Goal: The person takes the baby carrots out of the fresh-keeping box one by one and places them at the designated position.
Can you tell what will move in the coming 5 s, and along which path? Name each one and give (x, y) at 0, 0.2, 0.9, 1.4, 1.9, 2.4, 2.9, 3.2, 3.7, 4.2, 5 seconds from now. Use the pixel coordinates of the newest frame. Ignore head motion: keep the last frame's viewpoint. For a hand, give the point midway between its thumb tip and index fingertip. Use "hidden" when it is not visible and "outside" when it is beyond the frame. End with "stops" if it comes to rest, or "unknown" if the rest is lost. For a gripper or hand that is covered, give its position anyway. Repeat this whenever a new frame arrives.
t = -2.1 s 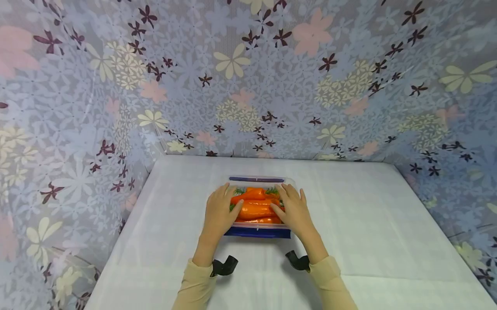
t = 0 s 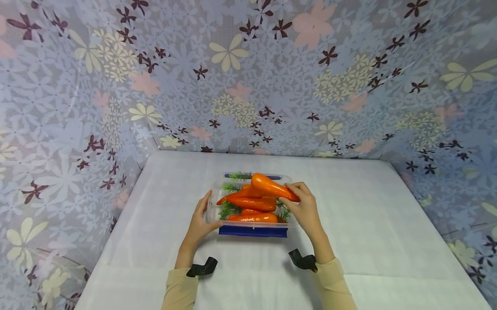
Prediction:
orange carrot with green top: (273, 187) (282, 183) (307, 182) (303, 190) (300, 195) (298, 197) (302, 201) stops
right hand: (287, 191) (295, 188) (319, 188) (315, 195) (312, 201) (310, 205) (312, 197) (312, 189) (286, 192) (272, 199) (273, 202)

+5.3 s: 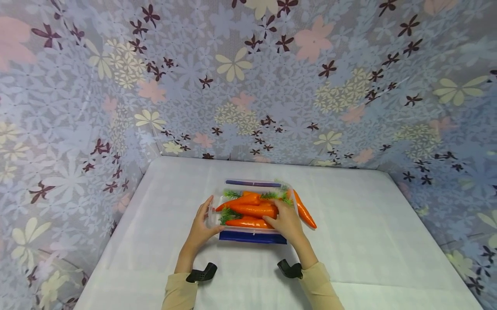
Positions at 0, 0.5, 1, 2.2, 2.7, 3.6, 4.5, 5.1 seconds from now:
orange carrot with green top: (255, 209) (254, 210) (254, 209) (296, 180) (306, 181) (310, 191) (309, 201) (311, 202)
right hand: (272, 207) (275, 208) (273, 211) (310, 191) (319, 191) (323, 199) (323, 208) (323, 208)

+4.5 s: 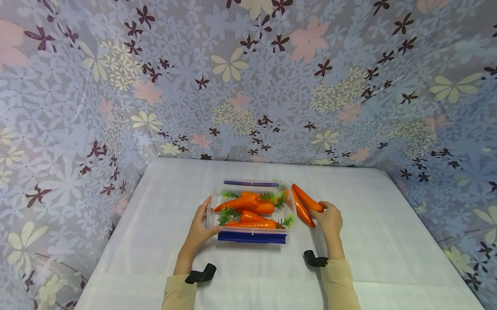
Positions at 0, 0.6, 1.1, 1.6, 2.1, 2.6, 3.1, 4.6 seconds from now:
orange carrot with green top: (254, 225) (254, 225) (254, 225) (254, 225) (254, 225) (254, 225) (252, 223) (252, 214)
right hand: (321, 206) (322, 206) (325, 198) (315, 192) (283, 199) (271, 210) (269, 217) (267, 217)

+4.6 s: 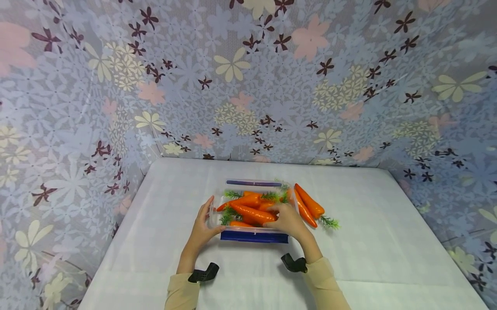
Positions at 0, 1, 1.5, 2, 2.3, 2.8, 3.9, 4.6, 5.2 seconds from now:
orange carrot with green top: (255, 214) (274, 191) (298, 185) (313, 187) (317, 189) (321, 195) (320, 201) (321, 200) (327, 206)
right hand: (269, 217) (289, 197) (310, 193) (325, 195) (329, 198) (333, 202) (332, 209) (332, 198) (303, 187)

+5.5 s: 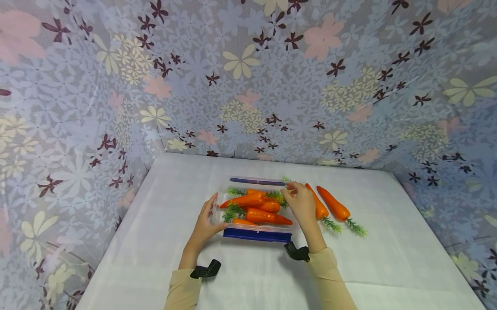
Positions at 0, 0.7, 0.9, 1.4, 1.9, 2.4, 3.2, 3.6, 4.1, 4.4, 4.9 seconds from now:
orange carrot with green top: (245, 201) (245, 201) (244, 200) (245, 202) (246, 202) (250, 196) (277, 180) (299, 178) (316, 185) (326, 190) (331, 198)
right hand: (289, 186) (266, 192) (264, 193) (261, 199) (260, 200) (266, 196) (293, 185) (315, 185) (331, 192) (340, 197) (343, 204)

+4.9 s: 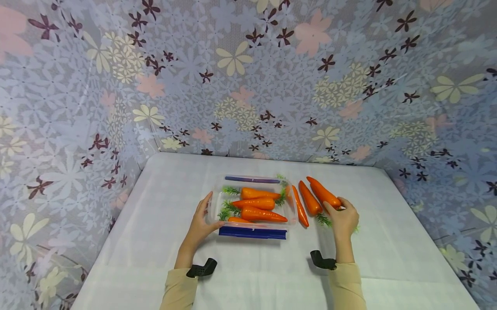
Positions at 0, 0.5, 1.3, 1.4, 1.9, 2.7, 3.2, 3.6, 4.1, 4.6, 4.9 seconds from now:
orange carrot with green top: (325, 193) (324, 198) (319, 203) stops
right hand: (337, 199) (335, 204) (330, 210) (331, 210) (332, 201) (308, 189) (285, 190) (275, 195) (272, 202) (271, 212) (272, 216)

